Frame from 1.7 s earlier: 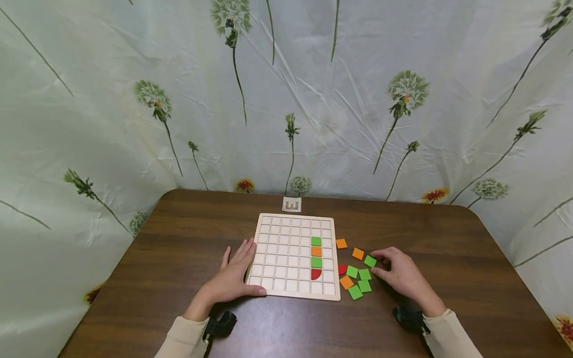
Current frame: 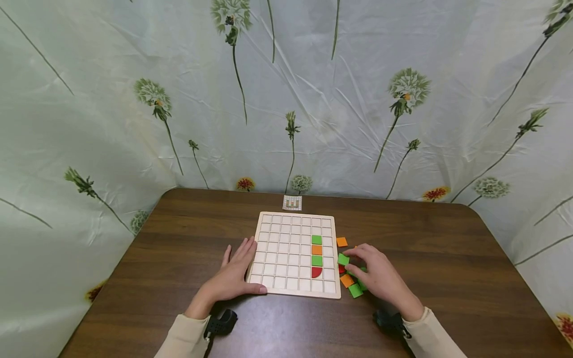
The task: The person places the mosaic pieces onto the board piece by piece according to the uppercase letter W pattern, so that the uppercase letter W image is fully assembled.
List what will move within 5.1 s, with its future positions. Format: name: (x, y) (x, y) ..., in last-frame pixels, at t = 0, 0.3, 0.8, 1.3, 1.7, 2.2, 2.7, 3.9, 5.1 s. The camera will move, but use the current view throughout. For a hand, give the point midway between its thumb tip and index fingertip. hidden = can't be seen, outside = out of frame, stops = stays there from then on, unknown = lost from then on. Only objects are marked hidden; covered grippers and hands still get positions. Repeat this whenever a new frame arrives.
green square tile: (344, 260) (335, 263) (322, 268) (312, 270) (309, 271) stops
right hand: (343, 264) (333, 267) (320, 271) (311, 272) (307, 274) (304, 274) (304, 274) (349, 271) (361, 258)

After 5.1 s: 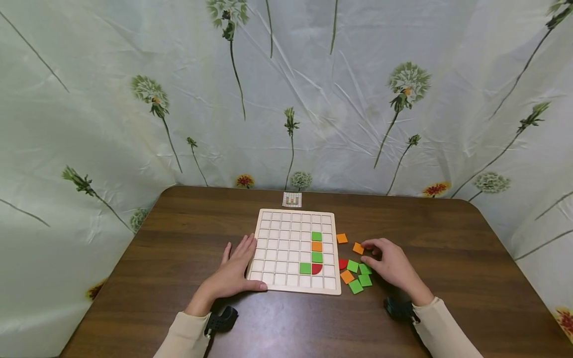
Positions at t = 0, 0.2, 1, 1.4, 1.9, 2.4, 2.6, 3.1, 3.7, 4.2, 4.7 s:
orange square tile: (358, 249) (359, 248) (356, 247) (348, 248) (331, 252) (315, 255) (310, 257) (300, 263) (295, 267) stops
right hand: (361, 254) (360, 253) (357, 251) (349, 252) (330, 257) (314, 260) (309, 262) (300, 267) (294, 269) stops

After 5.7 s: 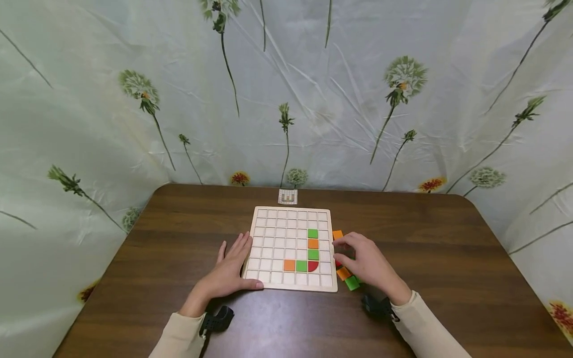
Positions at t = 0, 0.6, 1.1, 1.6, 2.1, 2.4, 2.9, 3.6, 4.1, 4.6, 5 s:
green square tile: (361, 266) (361, 266) (361, 266) (361, 266) (361, 265) (362, 262) (350, 256) (327, 256) (309, 255) (298, 254) (293, 254)
right hand: (331, 254) (357, 258) (362, 265) (362, 268) (361, 268) (362, 266) (350, 259) (325, 259) (307, 258) (295, 256) (290, 256)

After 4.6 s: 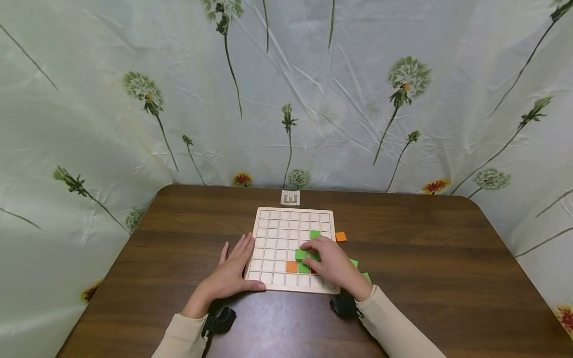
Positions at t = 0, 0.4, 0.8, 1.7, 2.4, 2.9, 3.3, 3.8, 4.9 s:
right hand: (298, 257) (293, 257) (289, 256) (293, 254) (320, 249) (339, 241) stops

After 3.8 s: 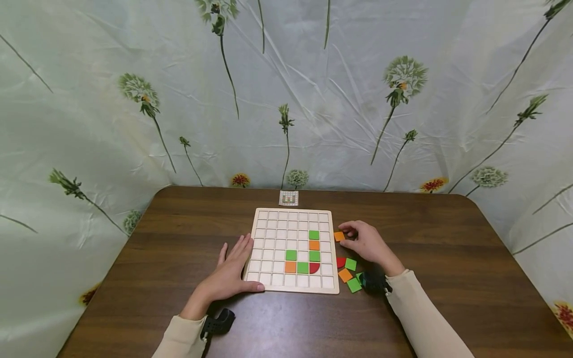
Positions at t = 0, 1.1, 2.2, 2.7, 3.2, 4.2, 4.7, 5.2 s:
orange square tile: (339, 237) (340, 235) (305, 241) (296, 243) (293, 243) stops
right hand: (338, 237) (339, 237) (302, 243) (295, 245) (291, 245) (293, 242) (317, 241) (342, 251)

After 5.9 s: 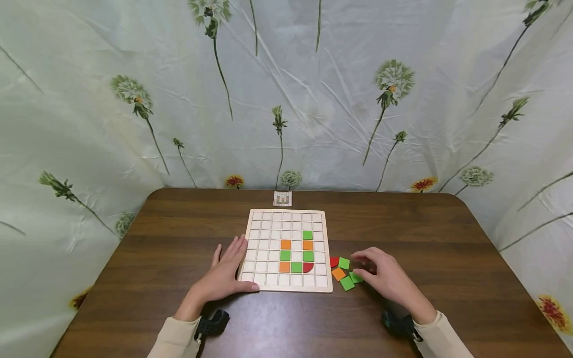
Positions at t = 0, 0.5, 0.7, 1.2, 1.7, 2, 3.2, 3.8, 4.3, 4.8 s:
green square tile: (355, 277) (355, 277) (355, 277) (356, 277) (356, 273) (353, 269) (315, 269) (297, 268) (285, 269) (278, 267)
right hand: (351, 267) (356, 276) (355, 278) (355, 279) (356, 275) (353, 273) (315, 274) (297, 274) (283, 274) (277, 271)

